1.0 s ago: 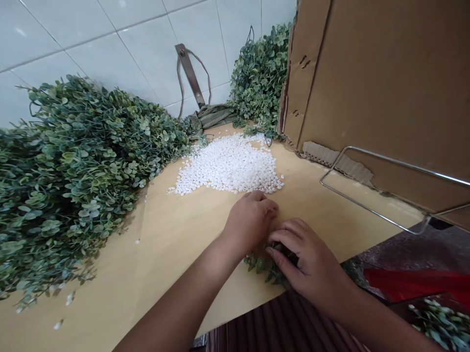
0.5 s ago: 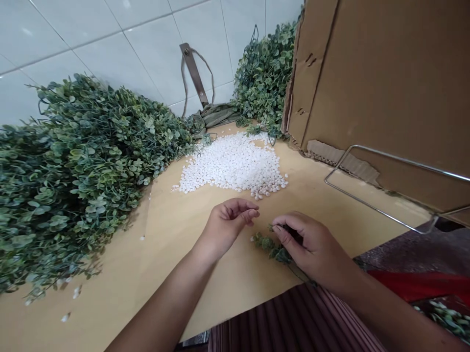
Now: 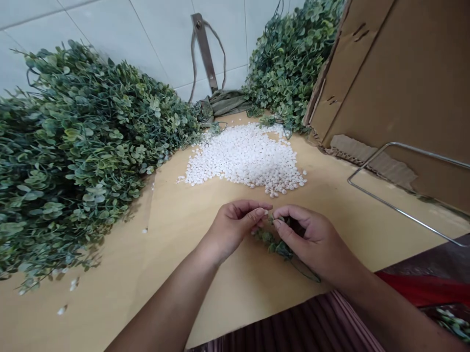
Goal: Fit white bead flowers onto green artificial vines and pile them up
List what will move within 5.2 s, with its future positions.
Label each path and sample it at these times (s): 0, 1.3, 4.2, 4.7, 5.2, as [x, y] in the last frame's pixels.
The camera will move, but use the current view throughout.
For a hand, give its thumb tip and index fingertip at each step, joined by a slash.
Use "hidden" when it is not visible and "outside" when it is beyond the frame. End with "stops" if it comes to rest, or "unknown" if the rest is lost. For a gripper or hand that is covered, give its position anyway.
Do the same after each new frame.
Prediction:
green artificial vine sprig: [211, 130] [211, 130] [211, 124] [208, 125] [235, 131]
left hand: [272, 211]/[273, 209] [279, 219]/[273, 213] [205, 128]/[205, 128] [209, 134]/[213, 130] [216, 147]/[218, 144]
right hand: [277, 222]/[269, 224] [285, 221]/[284, 227] unknown

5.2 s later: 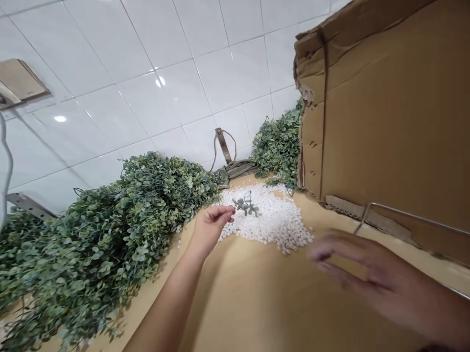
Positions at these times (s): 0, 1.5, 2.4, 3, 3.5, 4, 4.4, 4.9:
green artificial vine sprig: [246, 205] [265, 263] [259, 263] [267, 260] [283, 270] [286, 284] stops
left hand: [234, 213]/[235, 211] [268, 263]/[262, 260] [268, 267]/[262, 262] [263, 267]/[263, 265] [269, 277]/[268, 271] [251, 238]/[258, 236] [251, 237]/[253, 241] [263, 258]/[259, 247]
right hand: [318, 265]/[317, 269] [266, 251]/[264, 239] [264, 272]/[261, 259] [266, 263]/[269, 259] [283, 241]/[276, 239] [272, 250]/[277, 267] [267, 260]/[273, 273] [267, 263]/[271, 276]

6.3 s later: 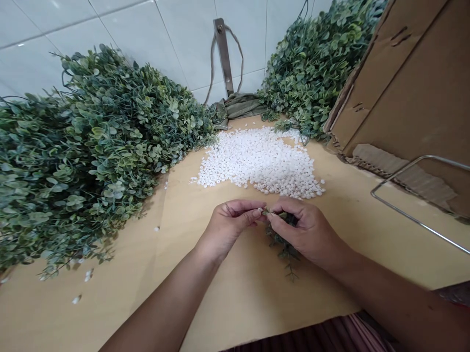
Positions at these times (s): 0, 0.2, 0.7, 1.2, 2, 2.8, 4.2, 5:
green artificial vine sprig: [283, 242] [282, 242] [281, 242] [283, 242] [280, 220] [293, 239] [298, 250] [297, 248]
white bead flower: [261, 210] [261, 210] [262, 213] [264, 215] hidden [340, 263] [327, 278] [328, 273]
left hand: [268, 214]/[264, 205] [268, 214]/[264, 207] [270, 215]/[267, 211] [271, 217]/[268, 214] [290, 228]/[279, 215] [278, 221]/[273, 209] [244, 187]/[249, 186] [271, 205]/[265, 202]
right hand: [270, 216]/[267, 225] [270, 216]/[267, 226] [269, 217]/[269, 229] [269, 217]/[269, 228] [278, 195]/[277, 195] [274, 213]/[271, 206] [272, 209]/[274, 225] [273, 211]/[282, 227]

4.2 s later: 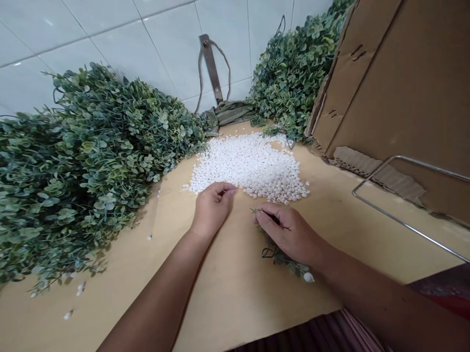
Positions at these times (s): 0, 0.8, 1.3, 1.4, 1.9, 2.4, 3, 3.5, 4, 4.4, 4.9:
green artificial vine sprig: [282, 252] [281, 250] [282, 251] [281, 251] [281, 251] [281, 251] [279, 250] [277, 250] [280, 246] [281, 218] [278, 254]
white bead flower: [308, 278] [309, 272] [308, 274] [309, 274] [309, 274] [308, 273] [306, 272] [302, 272] [311, 273] [318, 252] [307, 276]
white bead flower: hidden [248, 208] [252, 208] [251, 208] [252, 208] [252, 208] [253, 209] [254, 210] [256, 198] [291, 180] hidden
left hand: [233, 192]/[238, 191] [255, 209]/[251, 206] [256, 209]/[251, 205] [256, 210]/[251, 205] [257, 209]/[251, 205] [257, 210]/[252, 205] [258, 211]/[253, 206] [262, 211]/[255, 208] [257, 201]/[256, 195] [271, 212]/[272, 202] [266, 213]/[263, 207]
right hand: [257, 213]/[260, 229] [258, 215]/[267, 231] [259, 215]/[264, 231] [259, 214]/[262, 230] [259, 215]/[262, 230] [259, 214]/[265, 230] [261, 214]/[264, 228] [260, 215]/[260, 228] [258, 205]/[258, 218] [284, 191]/[276, 186] [298, 232]/[291, 258]

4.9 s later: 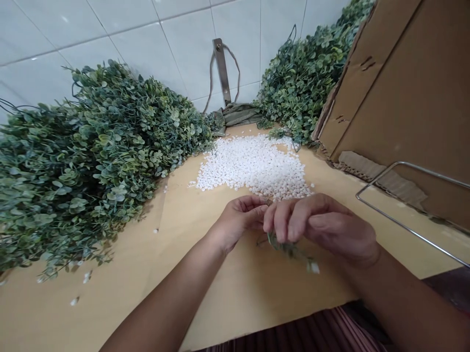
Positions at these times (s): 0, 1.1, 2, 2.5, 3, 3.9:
white bead flower: hidden hidden [251, 216] [244, 233] stops
left hand: [274, 209]/[269, 205] [235, 189]/[238, 184] [251, 193]/[246, 193] [268, 206]/[264, 198] [267, 199]/[263, 197] [269, 204]/[264, 201]
right hand: [310, 224]/[302, 247] [264, 206]/[263, 215] [266, 205]/[270, 219] [269, 208]/[266, 219] stops

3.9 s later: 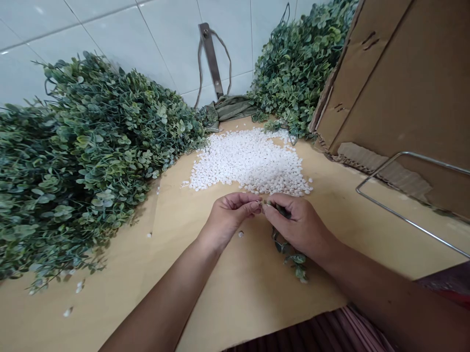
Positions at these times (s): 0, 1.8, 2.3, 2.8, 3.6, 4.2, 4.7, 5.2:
green artificial vine sprig: hidden hidden [146, 165] [159, 171] [274, 215] [300, 254] [287, 252] [283, 253]
white bead flower: [241, 234] [241, 234] [241, 234] [241, 234] hidden hidden [254, 206] [251, 209]
left hand: [265, 204]/[260, 200] [167, 161]/[167, 150] [138, 156]/[144, 158] [150, 159]/[159, 155] [251, 251]/[269, 245] [245, 231]/[250, 234] [259, 208]/[258, 201] [257, 211]/[254, 210]

